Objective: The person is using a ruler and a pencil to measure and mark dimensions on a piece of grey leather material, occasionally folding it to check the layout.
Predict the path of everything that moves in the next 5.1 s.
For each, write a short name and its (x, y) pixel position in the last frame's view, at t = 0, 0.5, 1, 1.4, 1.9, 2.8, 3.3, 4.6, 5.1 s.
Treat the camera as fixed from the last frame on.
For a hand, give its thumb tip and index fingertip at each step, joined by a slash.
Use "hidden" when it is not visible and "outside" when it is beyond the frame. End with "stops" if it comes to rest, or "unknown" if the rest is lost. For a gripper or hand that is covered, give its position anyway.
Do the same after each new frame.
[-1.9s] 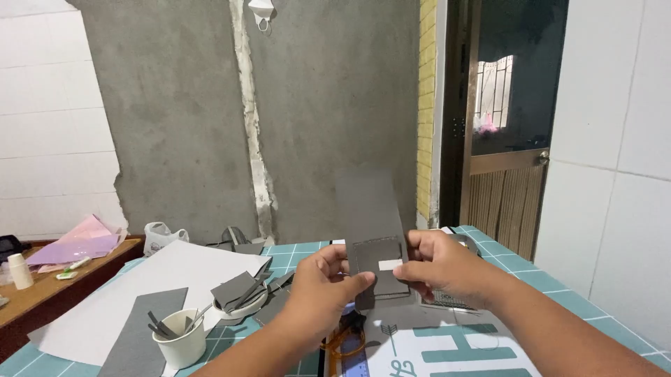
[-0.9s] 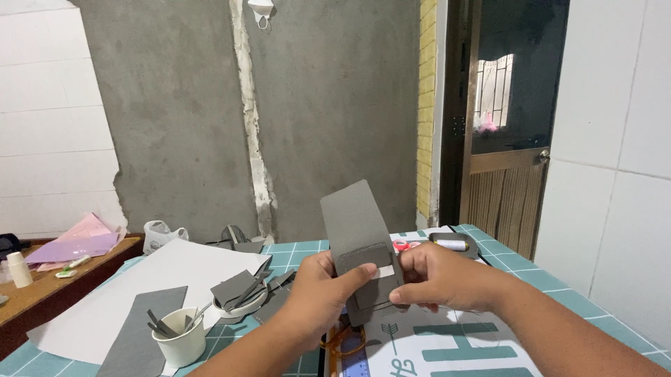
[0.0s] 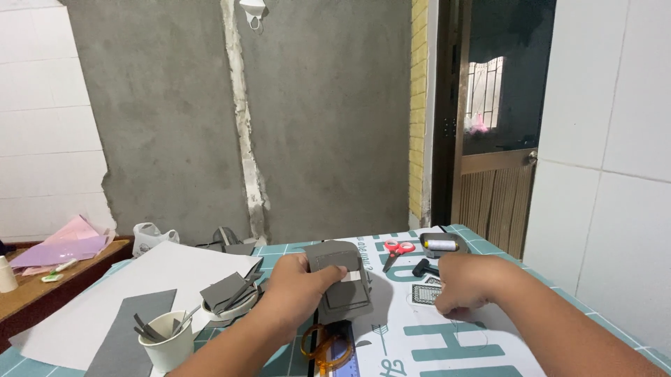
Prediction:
grey leather wallet piece: (338, 274) (341, 259) (337, 258) (337, 257) (338, 254) (390, 254) (376, 318) (412, 321) (412, 321)
orange pencil: hidden hidden (323, 366) (323, 366) (323, 366) (323, 366) (323, 366) (316, 329) (364, 292)
orange-handled scissors: (327, 341) (327, 341) (327, 341) (327, 341) (327, 341) (327, 341) (299, 298) (251, 321) (251, 321)
needle with thread: (449, 315) (445, 318) (416, 252) (409, 255) (452, 247) hidden hidden hidden hidden
left hand: (343, 265)/(340, 269) (348, 261)/(350, 256) (344, 258)/(349, 253) (344, 258)/(345, 250) (345, 257)/(348, 249) (370, 335)/(367, 305) (314, 331)/(319, 307) (322, 312)/(312, 278) (371, 277)/(367, 263)
right hand: (459, 311)/(466, 303) (451, 311)/(462, 306) (412, 250)/(411, 241) (410, 252)/(413, 245) (447, 193)/(447, 202) (403, 246)/(404, 250) (404, 308)/(415, 309) (401, 281)/(431, 280) (369, 247)/(380, 293)

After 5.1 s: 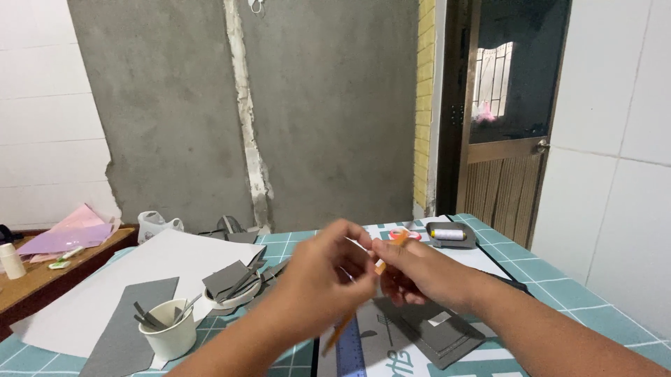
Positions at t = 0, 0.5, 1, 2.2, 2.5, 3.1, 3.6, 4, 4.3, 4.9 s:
grey leather wallet piece: (421, 319) (421, 319) (421, 319) (421, 319) (421, 319) (421, 319) (421, 319) (421, 319) (421, 319) (385, 333)
orange pencil: (369, 285) (441, 193) (409, 242) (416, 243) (416, 243) (418, 242) (419, 242) (415, 244) hidden hidden
blue plastic ruler: (349, 340) (349, 327) (333, 285) (336, 296) (336, 295) (342, 280) (345, 281) (344, 277) (324, 282) (320, 276)
left hand: (376, 269)/(372, 255) (365, 308)/(343, 284) (329, 313)/(324, 293) (327, 313)/(317, 297) (324, 312)/(317, 293) (322, 297)/(323, 288) (325, 299)/(318, 288) (335, 295)/(320, 282) (320, 279)/(315, 279) (322, 226)/(311, 215)
right hand: (374, 238)/(385, 286) (437, 183)/(415, 192) (390, 242)/(402, 263) (394, 236)/(404, 262) (395, 234)/(407, 261) (399, 235)/(407, 262) (397, 230)/(408, 261) (399, 245)/(405, 263) (405, 273)/(411, 275) (383, 276)/(395, 277)

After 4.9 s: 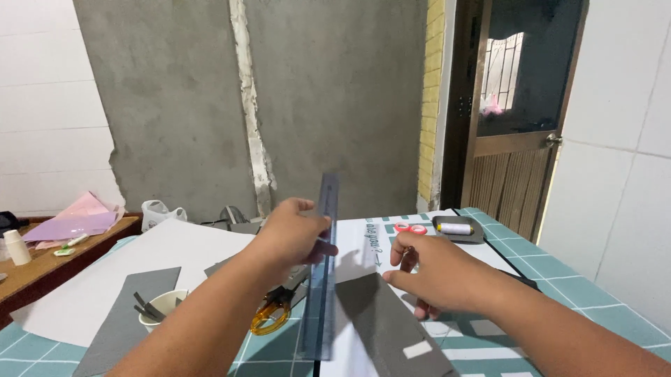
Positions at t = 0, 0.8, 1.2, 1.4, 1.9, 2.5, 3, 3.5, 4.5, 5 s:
grey leather wallet piece: (388, 330) (374, 321) (372, 321) (372, 317) (380, 320) (380, 320) (381, 319) (381, 318) (384, 309) (384, 309)
orange pencil: hidden (404, 319) (402, 318) (399, 314) (417, 273) (429, 275) (418, 307) stops
blue plastic ruler: (322, 270) (331, 299) (334, 305) (333, 270) (334, 289) (334, 291) (333, 293) (334, 288) stops
left hand: (324, 218)/(313, 207) (354, 309)/(337, 285) (352, 316)/(343, 296) (356, 345)/(363, 340) (360, 362)/(364, 357) (370, 362)/(362, 358) (372, 359)/(364, 361) (359, 367)/(367, 362) (360, 368)/(376, 359) (355, 367)/(372, 354)
right hand: (387, 272)/(399, 272) (432, 359)/(391, 338) (407, 361)/(390, 342) (410, 331)/(392, 345) (407, 313)/(402, 291) (431, 346)/(425, 302) (423, 358)/(410, 335) stops

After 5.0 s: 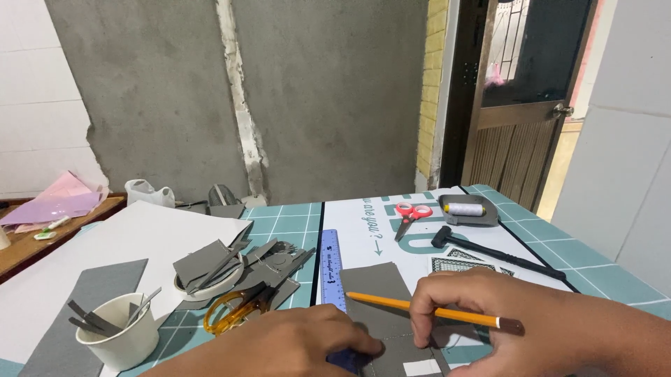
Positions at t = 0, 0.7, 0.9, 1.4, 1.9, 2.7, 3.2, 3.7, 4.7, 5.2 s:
orange pencil: (434, 310) (438, 305) (439, 305) (473, 216) (474, 249) (437, 259) (431, 263) (433, 265) (436, 278) (415, 346)
left hand: outside/(374, 373) outside/(383, 359) outside outside/(413, 341) outside/(415, 335) outside/(410, 339) outside/(418, 345) outside/(418, 346) outside/(418, 349) outside
right hand: (435, 376)/(420, 347) (446, 334)/(430, 339) (452, 332)/(426, 340) (454, 225)/(429, 234) (448, 224)/(434, 233) (420, 276)/(422, 302) (414, 291)/(419, 311) (416, 295)/(421, 312) (418, 310)/(429, 330) (430, 368)/outside

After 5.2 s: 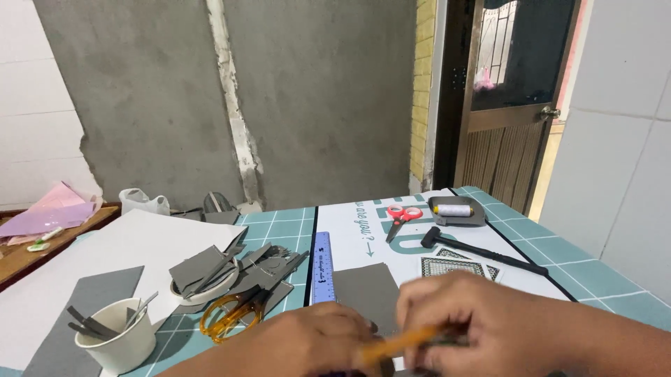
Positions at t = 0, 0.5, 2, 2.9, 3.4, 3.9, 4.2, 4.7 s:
grey leather wallet piece: (375, 314) (375, 314) (375, 314) (404, 298) (389, 287) (380, 262) (333, 239) (336, 246)
orange pencil: (404, 341) (397, 359) (400, 278) (408, 243) (398, 241) (413, 231) (411, 227) (427, 194)
blue plastic ruler: (323, 291) (326, 305) (319, 289) outside stops
left hand: outside outside outside/(373, 360) (353, 354)/(362, 314) (344, 295)/(340, 320) (377, 290)/(382, 271) (362, 279)/(363, 248) (349, 266)/(371, 268)
right hand: (418, 361)/(409, 371) (438, 348)/outside (387, 306)/(403, 300) (408, 294)/(390, 284) (398, 289)/(382, 275) (406, 284)/(389, 266) (401, 279)/(397, 280) (408, 253)/(398, 236)

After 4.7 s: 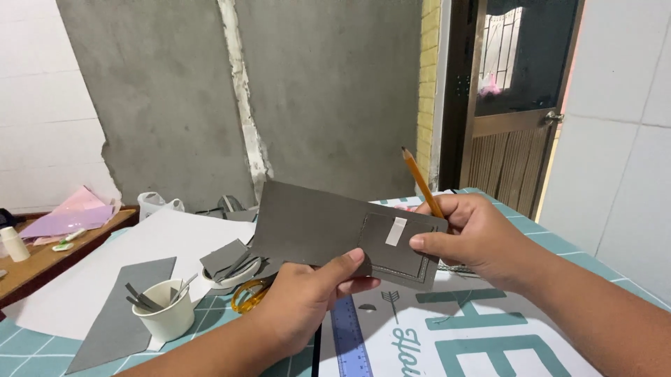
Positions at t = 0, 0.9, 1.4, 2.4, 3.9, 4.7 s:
grey leather wallet piece: (348, 235) (337, 236) (333, 234) (337, 233) (348, 237) (350, 242)
orange pencil: (426, 191) (417, 206) (422, 204) (420, 201) (428, 192) (419, 213)
left hand: (360, 249)/(377, 254) (355, 233)/(364, 241) (352, 232)/(361, 236) (353, 239)/(358, 235) (359, 244)/(364, 255) (362, 250)/(348, 226)
right hand: (410, 241)/(401, 227) (397, 252)/(393, 240) (403, 254)/(398, 237) (405, 249)/(395, 239) (419, 251)/(413, 243) (423, 264)/(397, 252)

